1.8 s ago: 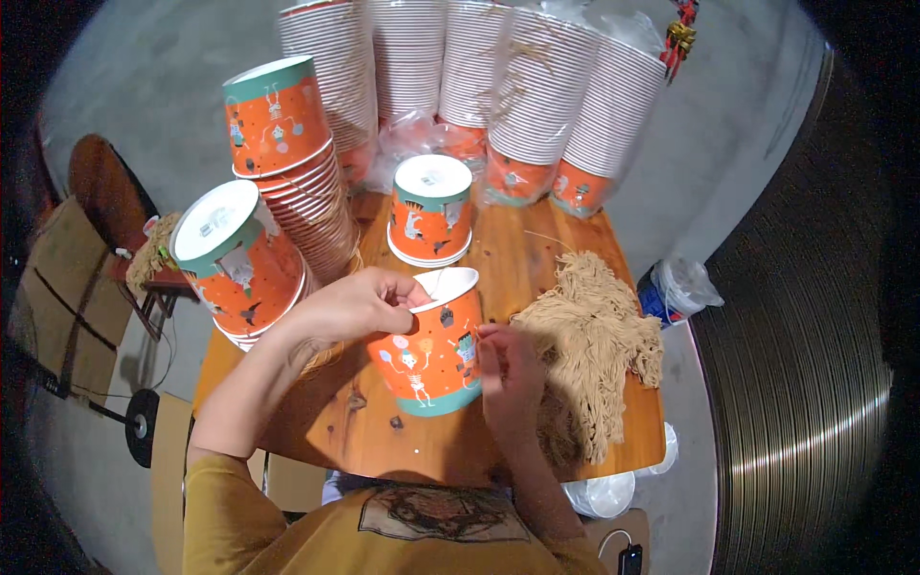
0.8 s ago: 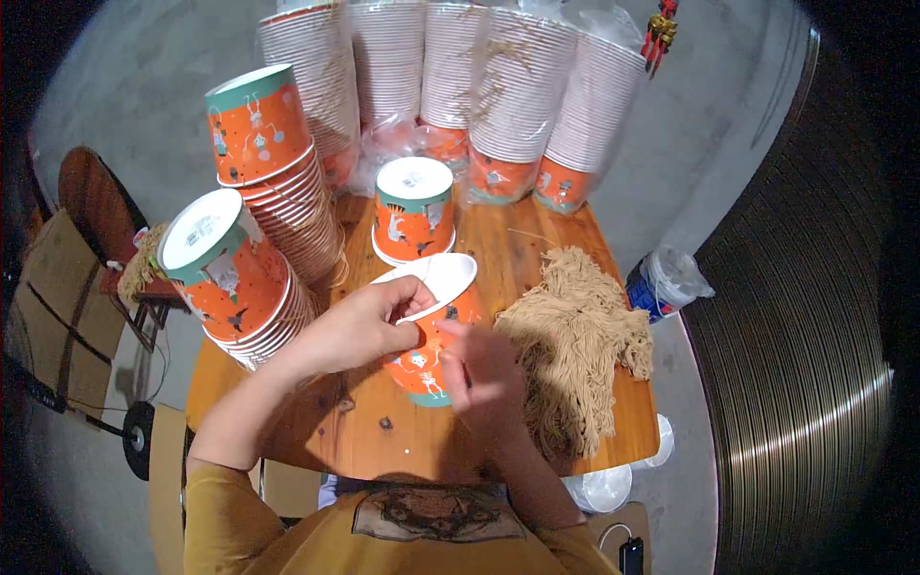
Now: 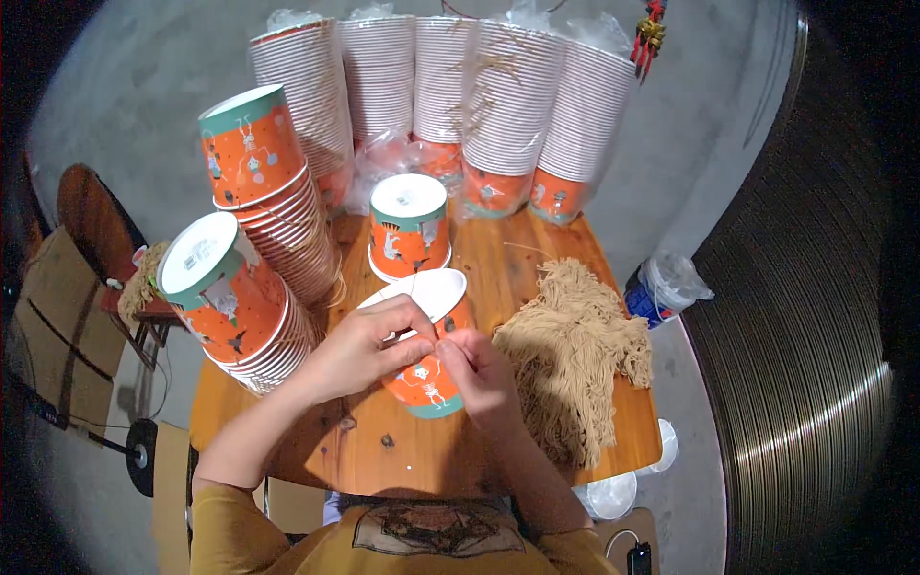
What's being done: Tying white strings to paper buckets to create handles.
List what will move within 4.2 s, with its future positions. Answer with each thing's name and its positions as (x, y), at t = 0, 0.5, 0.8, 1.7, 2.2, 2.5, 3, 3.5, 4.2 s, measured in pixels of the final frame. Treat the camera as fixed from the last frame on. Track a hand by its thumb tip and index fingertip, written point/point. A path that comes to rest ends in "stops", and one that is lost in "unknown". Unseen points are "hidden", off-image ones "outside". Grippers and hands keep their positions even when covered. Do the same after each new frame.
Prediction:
orange paper bucket with white interior: (423, 339) (418, 338) (417, 339) (403, 324) (394, 329) (400, 330) (400, 342) (403, 345) (421, 345)
thin beige string: (431, 335) (407, 290) (403, 291) (388, 295) (366, 308) (371, 300) (376, 307) (386, 302) (422, 334)
left hand: (428, 351)/(425, 340) (419, 347)/(422, 324) (415, 353)/(424, 322) (425, 351)/(437, 336) (440, 347)/(432, 350) (448, 342)/(441, 336) (449, 377)/(450, 369) (453, 379)/(451, 376) (469, 371)/(469, 370)
right hand: (445, 347)/(440, 352) (446, 344)/(451, 348) (443, 344)/(453, 346) (446, 348)/(457, 348) (459, 356)/(463, 352) (461, 353)/(464, 346) (451, 360)/(449, 364) (479, 325)/(473, 319) (477, 347)/(466, 337)

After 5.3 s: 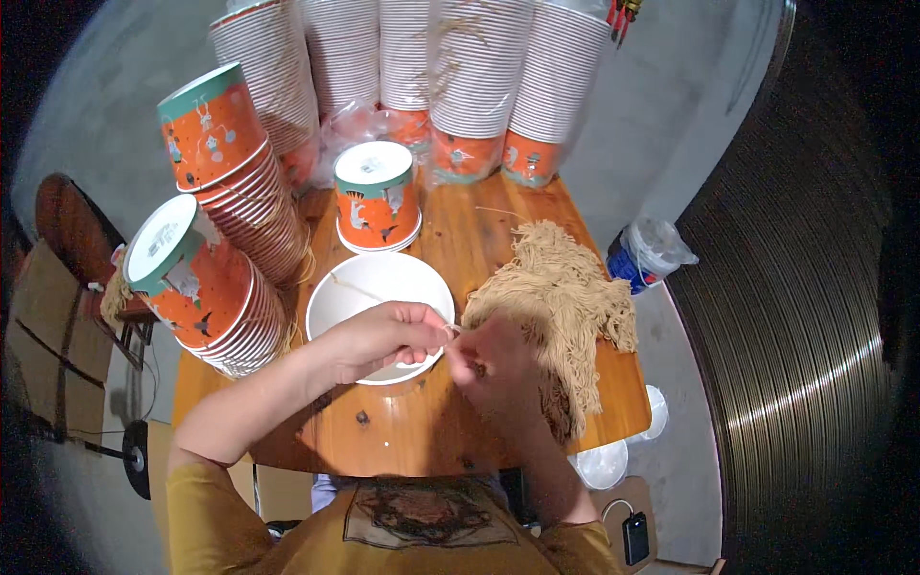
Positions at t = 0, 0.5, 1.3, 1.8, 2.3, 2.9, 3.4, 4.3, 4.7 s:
left hand: (443, 337)/(444, 338) (439, 338)/(445, 327) (436, 336)/(440, 321) (434, 341)/(429, 329) (428, 340)/(421, 335) (430, 338)/(426, 324) (437, 335)/(434, 309) stops
right hand: (448, 352)/(459, 344) (457, 348)/(461, 339) (455, 341)/(459, 333) (448, 340)/(454, 336) (442, 348)/(448, 342) (444, 342)/(448, 341) (453, 334)/(455, 329) stops

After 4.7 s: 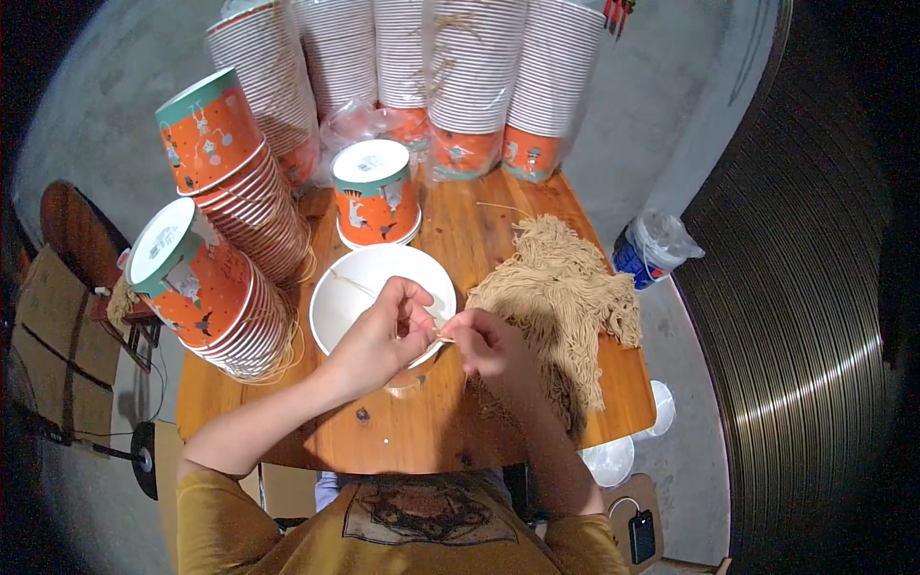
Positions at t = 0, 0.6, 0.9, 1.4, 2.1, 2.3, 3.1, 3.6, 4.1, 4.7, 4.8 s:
orange paper bucket with white interior: (382, 309) (382, 309) (382, 309) (382, 309) (382, 309) (382, 309) (393, 307) (408, 325) (403, 331) stops
thin beige string: (372, 295) (370, 294) (370, 293) (382, 294) (389, 295) (390, 294) (409, 305) (409, 354) (391, 343) (426, 318) (427, 325)
left hand: (432, 333)/(426, 306) (432, 332)/(426, 306) (433, 333)/(427, 306) (428, 340)/(428, 325) (425, 342)/(423, 335) (426, 339)/(422, 333) (415, 345)/(412, 333) (378, 386)/(378, 373) (383, 362)/(373, 364) (378, 383)/(368, 382) (376, 383)/(367, 383)
right hand: (454, 330)/(445, 336) (452, 336)/(453, 326) (455, 340)/(453, 334) (459, 334)/(463, 329) (444, 347)/(449, 333) (449, 343)/(457, 335) (446, 372)/(453, 367) (428, 342)/(430, 336) (403, 333)/(407, 330) (426, 347)/(428, 353) (420, 356)/(422, 363)

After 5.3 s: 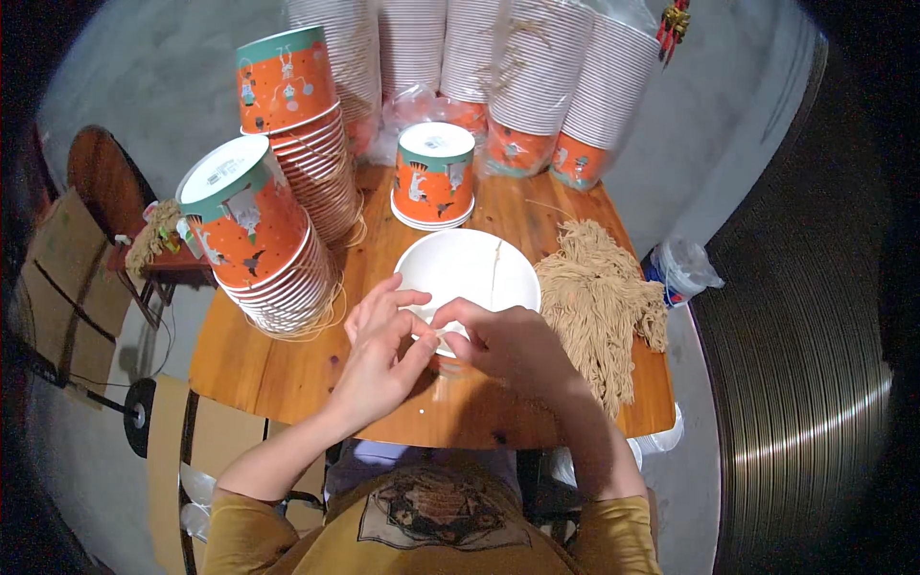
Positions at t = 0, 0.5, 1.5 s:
right hand: (452, 340)/(447, 321) (439, 343)/(444, 320) (465, 302)/(468, 299)

